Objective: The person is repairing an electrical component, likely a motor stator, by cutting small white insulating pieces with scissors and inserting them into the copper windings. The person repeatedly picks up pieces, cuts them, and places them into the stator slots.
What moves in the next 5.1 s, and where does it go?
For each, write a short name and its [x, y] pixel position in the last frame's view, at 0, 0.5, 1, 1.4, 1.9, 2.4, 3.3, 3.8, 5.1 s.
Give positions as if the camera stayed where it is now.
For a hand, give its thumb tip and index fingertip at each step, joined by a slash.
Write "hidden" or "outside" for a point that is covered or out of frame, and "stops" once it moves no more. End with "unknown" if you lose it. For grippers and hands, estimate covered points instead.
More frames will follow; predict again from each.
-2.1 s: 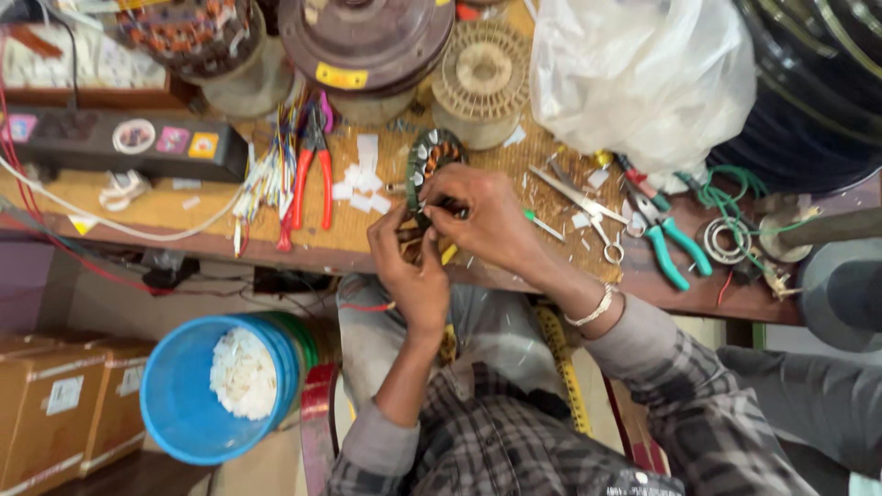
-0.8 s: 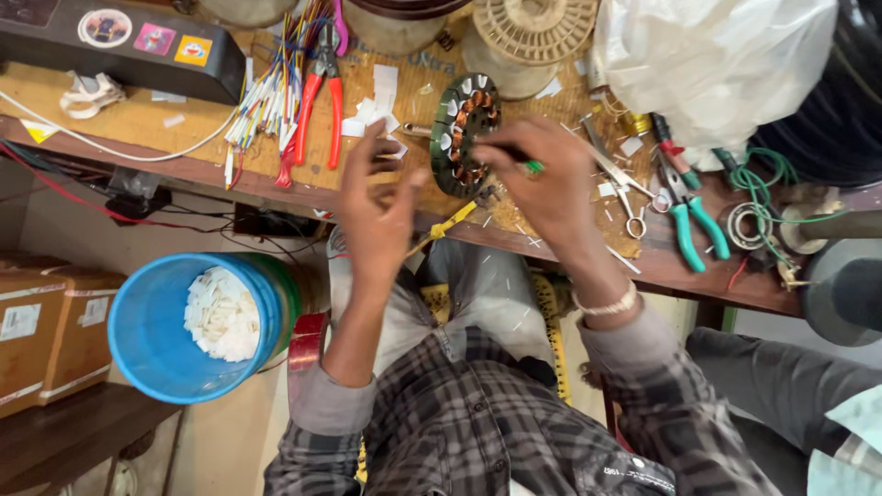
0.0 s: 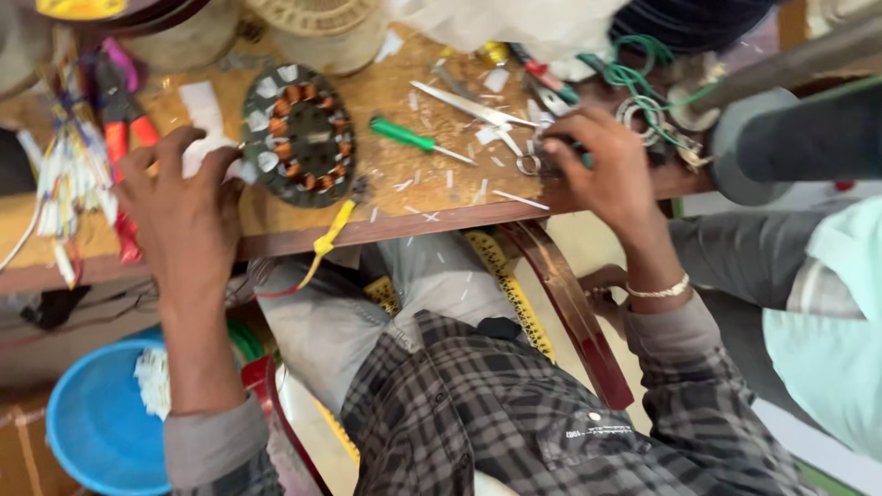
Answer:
silver metal scissors: [489, 117] [493, 119] [504, 227] [416, 261] [413, 276] [410, 282] [405, 263] [478, 91] [495, 95]
small white insulating paper piece: hidden [199, 175] [284, 277] [342, 259] [350, 259] [346, 270] [348, 262] [331, 258] [382, 294]
left hand: [238, 190]/[236, 164] [246, 195]/[239, 171] [278, 278]/[272, 265] [334, 260]/[330, 250] [341, 257]/[340, 258] [333, 266]/[336, 268] [338, 258]/[341, 257] [329, 268]/[331, 258] [379, 299]/[368, 306]
right hand: [553, 145]/[559, 128] [530, 159]/[521, 116] [523, 279]/[497, 238] [458, 351]/[414, 305] [454, 356]/[410, 311] [460, 360]/[408, 314] [452, 341]/[423, 306] [508, 164]/[520, 120] [395, 297]/[392, 281]

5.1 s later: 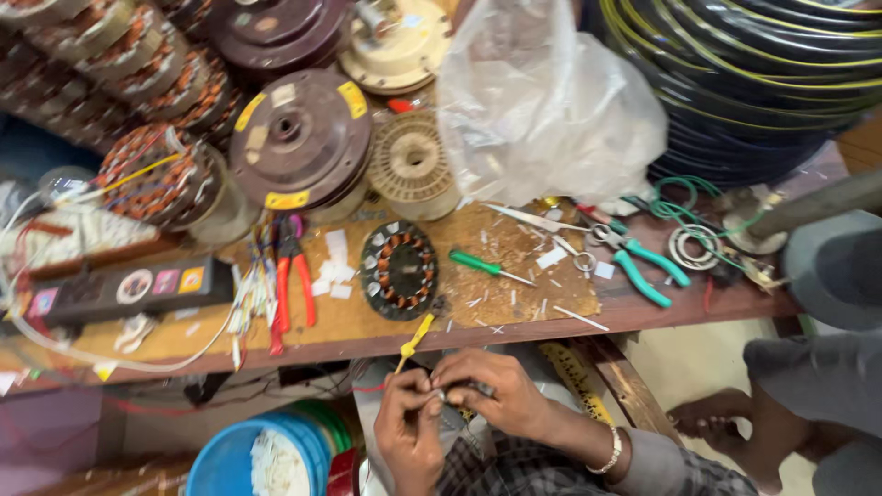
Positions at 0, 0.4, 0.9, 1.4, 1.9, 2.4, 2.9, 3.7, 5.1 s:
round motor stator with copper windings: [400, 270] [400, 270] [386, 264] [381, 277] [384, 279] stops
silver metal scissors: [549, 227] [549, 227] [549, 227] [549, 227] [549, 227] [549, 227] [549, 227] [622, 252] [470, 404]
small white insulating paper piece: [438, 394] [432, 366] [360, 323] hidden hidden hidden hidden hidden hidden
small white insulating paper piece: [340, 291] [340, 291] [340, 291] [340, 291] [340, 291] [340, 291] [344, 340] [370, 401] [433, 378]
left hand: [437, 399]/[427, 405] [424, 376]/[424, 379] [375, 325]/[339, 310] [363, 315]/[338, 287] [372, 312]/[346, 282] [313, 321]/[306, 305] [350, 379]/[340, 338] [355, 404]/[349, 394] [413, 384]/[416, 383]
right hand: [448, 396]/[446, 382] [443, 380]/[449, 374] [366, 324]/[364, 310] [339, 310]/[333, 295] [357, 298]/[355, 289] [419, 287]/[413, 275] [598, 266]/[598, 254] [614, 316]/[611, 292] [498, 481]/[465, 428]

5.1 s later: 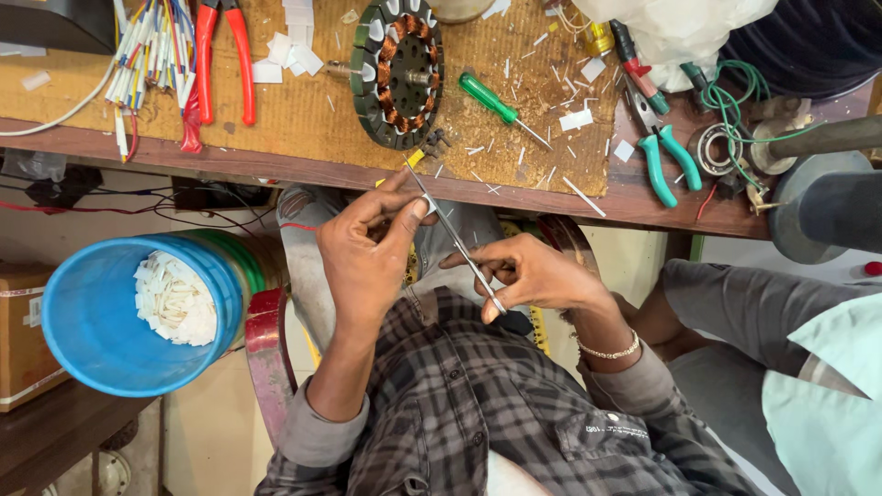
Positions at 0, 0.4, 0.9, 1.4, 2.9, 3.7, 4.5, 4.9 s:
silver metal scissors: [458, 244] [458, 243] [590, 88] stops
small white insulating paper piece: [427, 205] [421, 203] [384, 202] [445, 233] [457, 254] hidden hidden hidden
small white insulating paper piece: [267, 72] [267, 72] [267, 72] [267, 72] [267, 72] [267, 72] [267, 72] [298, 118]
left hand: [418, 204]/[420, 204] [413, 198]/[413, 196] [386, 207]/[386, 201] [436, 230]/[435, 235] [440, 267]/[438, 255] [371, 123]/[343, 65] [307, 99]/[289, 64] [304, 103]/[304, 63]
right hand: [483, 325]/[450, 267] [477, 316]/[453, 271] [605, 161]/[633, 114] [475, 235]/[464, 203] [459, 263]/[465, 255] [366, 93]/[364, 70] [416, 76]/[415, 59] [533, 102]/[533, 87]

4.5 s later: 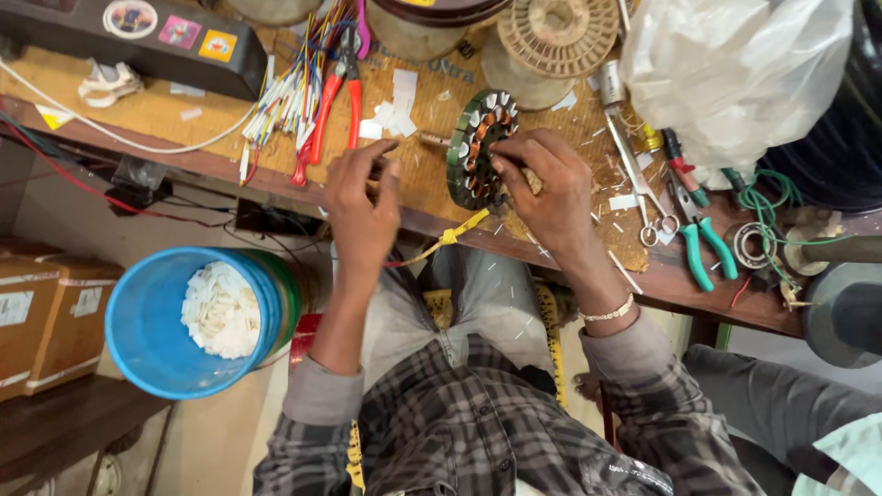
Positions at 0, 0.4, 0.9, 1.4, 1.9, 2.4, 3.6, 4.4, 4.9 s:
silver metal scissors: [639, 185] [639, 185] [656, 172] [688, 259] [529, 316] [517, 314] [522, 310] [652, 195] [642, 192]
small white insulating paper piece: [369, 130] [387, 173] [408, 223] [434, 245] [513, 272] [502, 276] [506, 274] [500, 267] [509, 294]
left hand: [400, 165]/[393, 138] [392, 167]/[401, 137] [398, 222]/[406, 207] [427, 246]/[421, 225] [502, 268]/[502, 264] [494, 272]/[494, 269] [499, 268]/[499, 272] [494, 271]/[491, 269] [506, 292]/[506, 294]
right hand: [496, 159]/[499, 147] [591, 191]/[593, 179] [666, 229]/[690, 201] [678, 314]/[711, 267] [547, 388]/[527, 344] [533, 396]/[503, 348] [533, 388]/[512, 348] [674, 239]/[687, 213] [519, 301]/[518, 284]

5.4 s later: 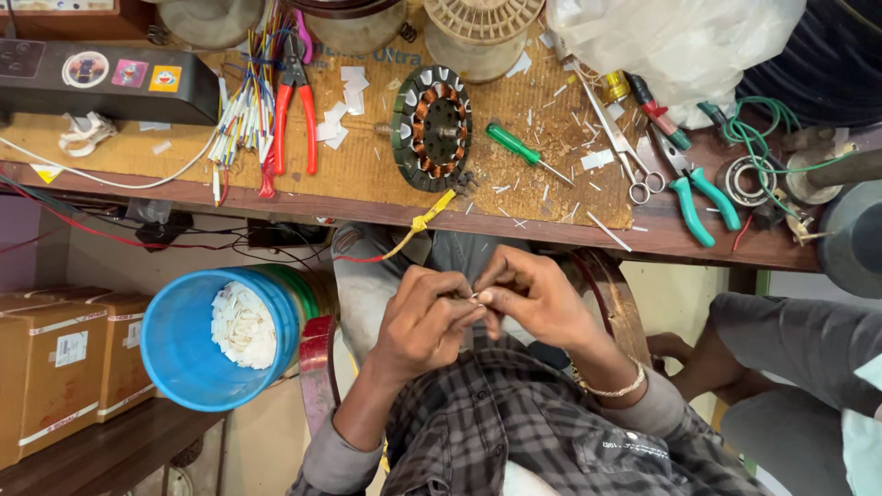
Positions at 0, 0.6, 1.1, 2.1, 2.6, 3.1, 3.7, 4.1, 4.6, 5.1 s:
round motor stator with copper windings: [433, 128] [433, 128] [428, 127] [443, 126] [440, 122] [434, 106] [427, 120] stops
silver metal scissors: [619, 142] [619, 142] [619, 142] [619, 142] [619, 142] [619, 142] [619, 142] [619, 142] [672, 205] [545, 300]
small white insulating paper piece: [475, 296] [448, 199] [399, 149] [403, 139] [405, 134] hidden hidden hidden hidden hidden
small white insulating paper piece: hidden hidden hidden hidden hidden hidden hidden [360, 204] [384, 214] [440, 224]
left hand: [480, 306]/[468, 301] [424, 212]/[401, 192] [405, 168]/[385, 126] [419, 170]/[397, 124] [413, 167]/[393, 140] [334, 145]/[327, 124] [361, 206]/[338, 169] [351, 211]/[350, 202] [381, 218]/[376, 209] [427, 222]/[428, 214]
right hand: [484, 294]/[488, 291] [458, 216]/[464, 202] [392, 138]/[401, 123] [410, 130]/[414, 116] [426, 143]/[403, 130] [440, 131]/[414, 117] [494, 138]/[477, 124] [686, 188]/[690, 173] [676, 263]/[702, 213] [550, 348]/[534, 299]

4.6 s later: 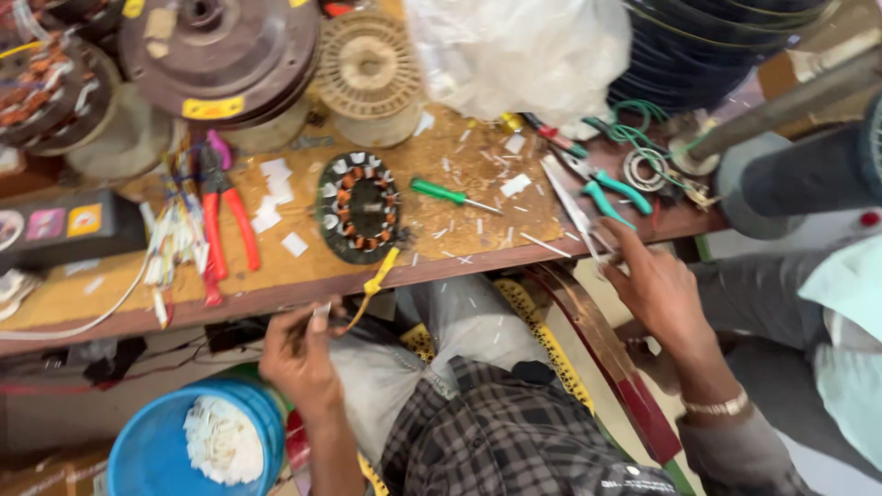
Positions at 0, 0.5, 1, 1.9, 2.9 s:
silver metal scissors: [579, 220] [498, 343] [434, 336] [438, 326] [487, 187]
small white insulating paper piece: [321, 311] [375, 307] [396, 312] [402, 309] [430, 331]
left hand: [319, 317]/[312, 309] [362, 308]/[361, 301] [386, 314]/[386, 306] [395, 303]/[398, 303] [418, 331]/[420, 332]
right hand: [602, 269]/[605, 221] [517, 389]/[489, 345] [475, 405]/[432, 363] [482, 391]/[453, 357] [439, 329]/[430, 311]

